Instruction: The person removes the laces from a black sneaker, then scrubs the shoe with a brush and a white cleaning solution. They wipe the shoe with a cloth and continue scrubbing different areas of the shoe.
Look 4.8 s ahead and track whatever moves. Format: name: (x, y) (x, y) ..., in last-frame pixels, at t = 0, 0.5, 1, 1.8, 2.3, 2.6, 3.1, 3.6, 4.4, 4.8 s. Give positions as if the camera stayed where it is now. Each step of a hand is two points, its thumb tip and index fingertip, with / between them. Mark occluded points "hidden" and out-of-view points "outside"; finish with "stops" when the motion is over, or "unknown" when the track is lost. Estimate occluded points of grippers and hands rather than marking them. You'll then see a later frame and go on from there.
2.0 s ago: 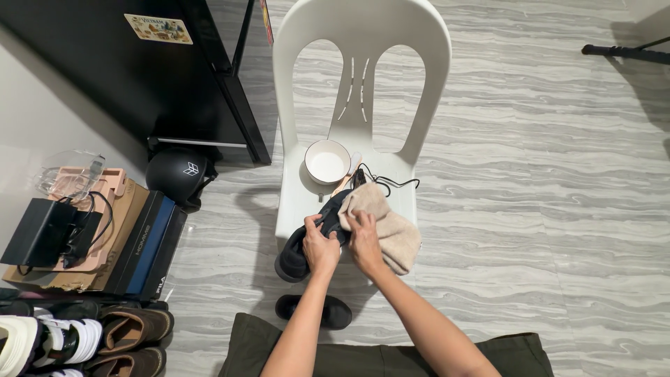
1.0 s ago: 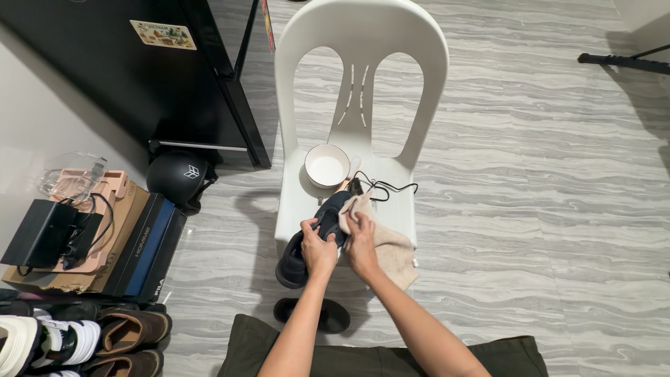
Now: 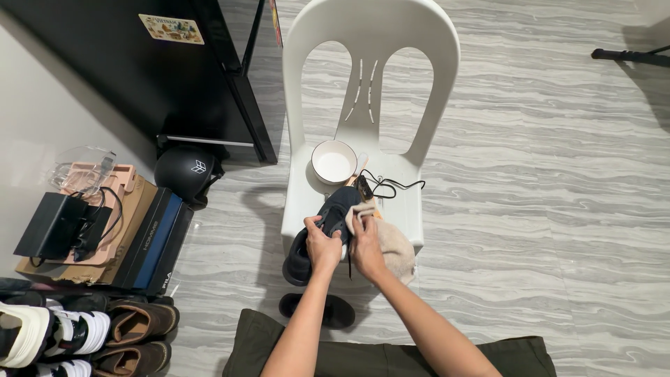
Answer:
black sneaker: (325, 228) (327, 227) (326, 244) (322, 249) (339, 235) (334, 233) (325, 215) (321, 225) (313, 219) (313, 217)
beige cloth: (386, 241) (375, 239) (387, 223) (379, 222) (399, 232) (390, 232) (377, 251) (406, 213) (390, 200) (390, 200)
left hand: (338, 231)/(317, 217) (336, 233)/(317, 220) (354, 244)/(344, 230) (358, 252)/(350, 232) (359, 246)/(349, 229) (355, 244)/(341, 227) (334, 227)/(312, 222) (314, 219)/(304, 216) (310, 214)/(286, 209) (310, 212)/(286, 207)
right hand: (358, 239)/(354, 215) (378, 218)/(374, 212) (364, 221)/(355, 200) (360, 226)/(343, 205) (416, 201)/(415, 184) (380, 224)/(384, 198) (359, 260)/(345, 237) (427, 186)/(432, 163) (366, 215)/(376, 211) (385, 200)/(396, 200)

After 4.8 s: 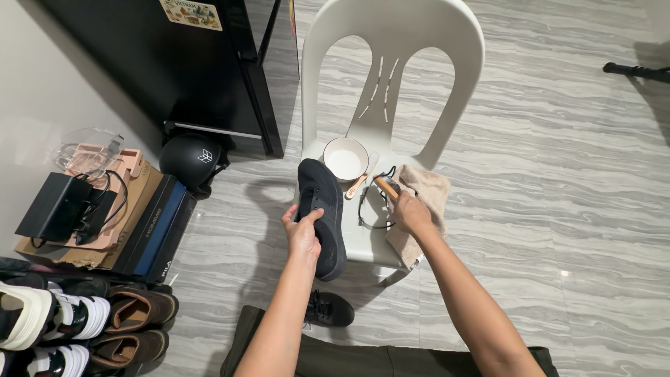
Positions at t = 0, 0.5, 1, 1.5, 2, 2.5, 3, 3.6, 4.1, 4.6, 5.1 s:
wooden-handled shoe brush: (388, 190) (392, 173) (338, 159) (351, 162) (333, 189) (329, 211) (318, 210) (326, 204) (334, 183) (336, 200) (338, 216)
left hand: (321, 211)/(295, 204) (318, 211)/(295, 193) (320, 217)/(296, 195) (320, 210)/(302, 193) (327, 223)/(312, 198) (329, 237)/(316, 206) (330, 237)/(316, 202) (327, 237)/(305, 198) (328, 238)/(304, 201) stops
right hand: (395, 202)/(405, 202) (409, 180)/(408, 187) (358, 165)/(360, 166) (381, 168)/(369, 174) (357, 190)/(356, 200) (353, 209)/(348, 210) (345, 205)/(338, 203) (343, 201)/(336, 200) (346, 188)/(342, 183) (349, 202)/(345, 203) (357, 211)/(351, 210)

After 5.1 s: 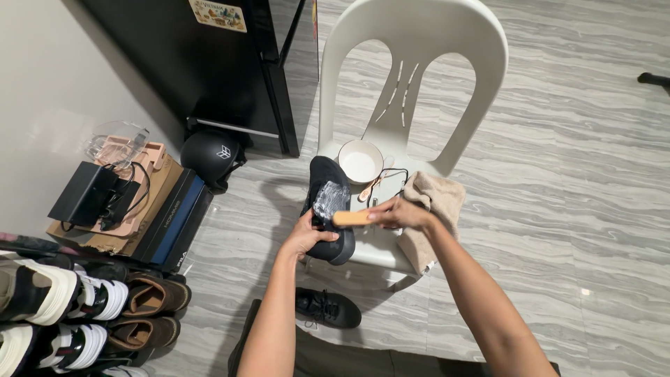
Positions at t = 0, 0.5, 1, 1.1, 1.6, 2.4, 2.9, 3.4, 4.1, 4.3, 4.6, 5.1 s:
wooden-handled shoe brush: (354, 218) (350, 199) (356, 211) (356, 195) (357, 229) (361, 221) (353, 192) (352, 224) (352, 217) (344, 238) (342, 215) (345, 205)
left hand: (337, 238)/(320, 206) (335, 239)/(324, 210) (337, 239)/(324, 209) (337, 238)/(325, 209) (333, 233)/(326, 212) (326, 228)/(321, 214) (325, 228)/(319, 215) (322, 230)/(316, 205) (322, 233)/(319, 207) stops
right hand: (370, 216)/(364, 215) (367, 205)/(362, 198) (367, 211)/(361, 206) (369, 200)/(363, 193) (372, 223)/(363, 218) (372, 216)/(366, 213) (368, 197)/(362, 190) (368, 214)/(360, 210) (364, 215)/(356, 211) (360, 222)/(353, 219) (359, 210)/(351, 209) (361, 200)/(352, 196)

